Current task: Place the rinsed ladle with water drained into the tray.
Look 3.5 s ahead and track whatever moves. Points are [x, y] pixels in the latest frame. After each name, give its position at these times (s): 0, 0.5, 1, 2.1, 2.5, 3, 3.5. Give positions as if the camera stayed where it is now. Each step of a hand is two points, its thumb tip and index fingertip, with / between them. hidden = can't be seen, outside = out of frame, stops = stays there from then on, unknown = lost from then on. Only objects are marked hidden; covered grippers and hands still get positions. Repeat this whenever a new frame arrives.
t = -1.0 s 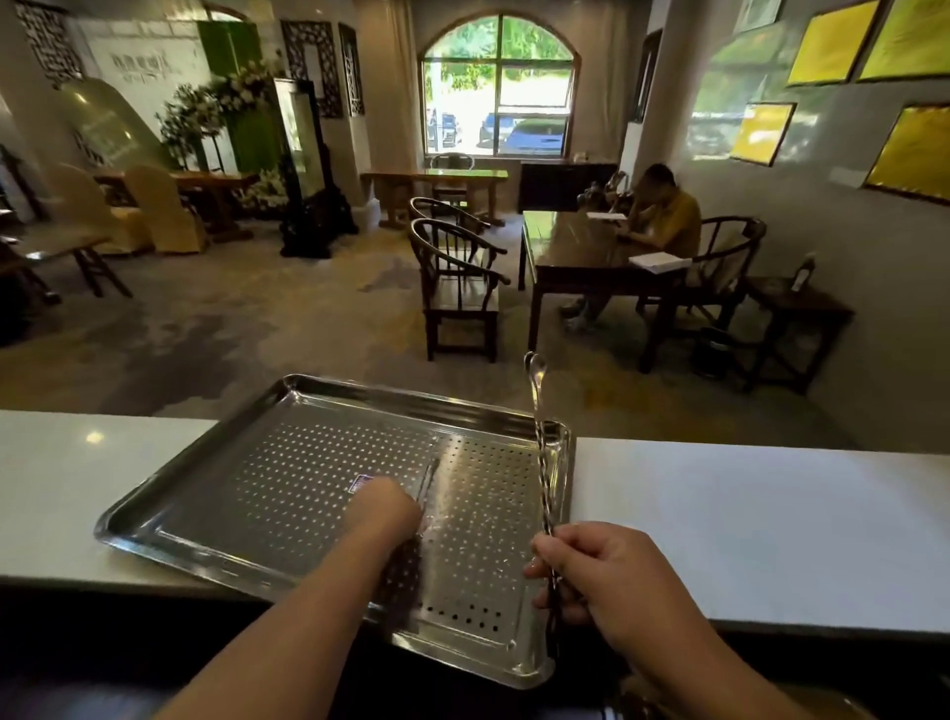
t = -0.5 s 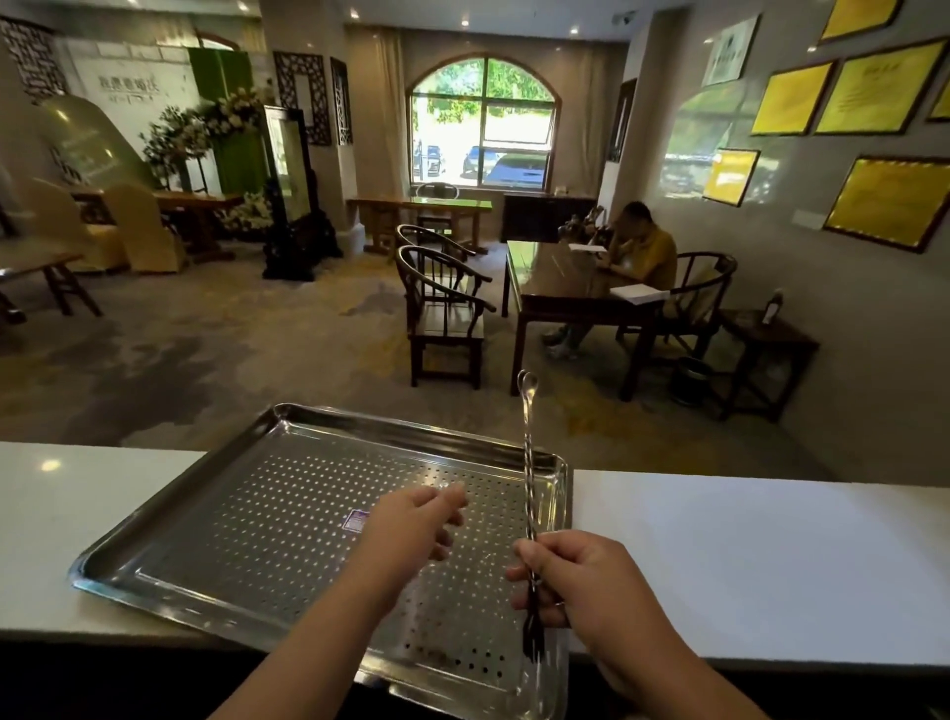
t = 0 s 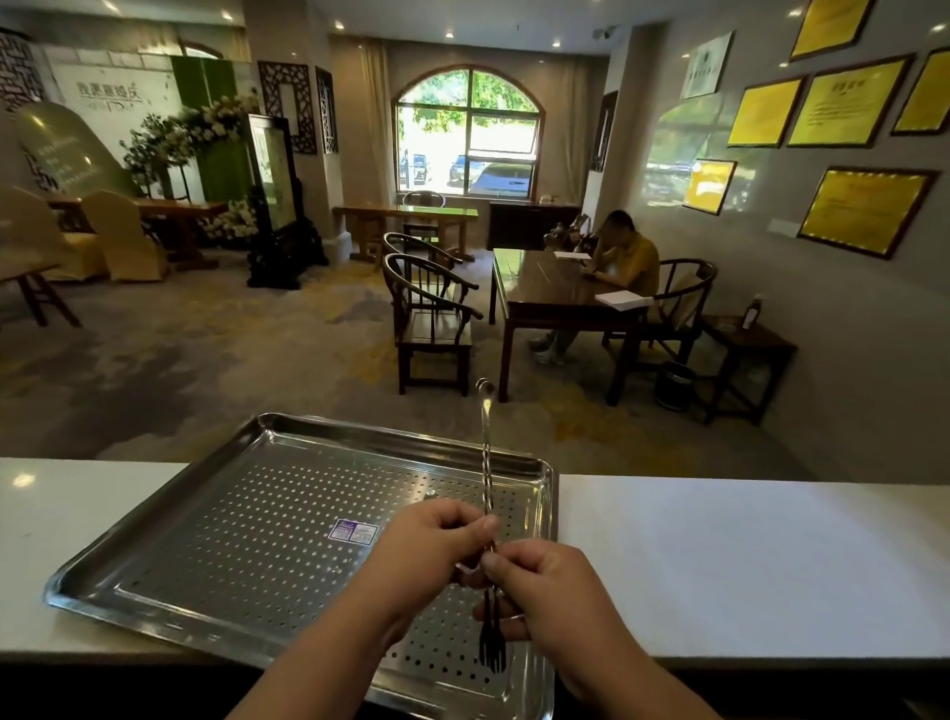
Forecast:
twisted steel bar spoon: [431, 553] [456, 543] [456, 543] [448, 561] [446, 568] [445, 574] [441, 575]
twisted steel bar spoon: [487, 520] [399, 566] [401, 558] [396, 560] [396, 560] [396, 560] [371, 552]
twisted steel bar spoon: [490, 526] [544, 529] [561, 521] [485, 588] stops
left hand: [494, 521]/[493, 538] [438, 527]/[435, 540] [431, 546]/[433, 557] [482, 552]/[468, 562] [436, 557]/[439, 564] [444, 558]/[433, 568] [375, 540]/[374, 542]
right hand: [486, 552]/[469, 555] [539, 558]/[528, 566] [555, 545]/[544, 550] [479, 607]/[473, 596] [488, 607]/[485, 598] [487, 615]/[482, 607] [493, 611]/[485, 612]

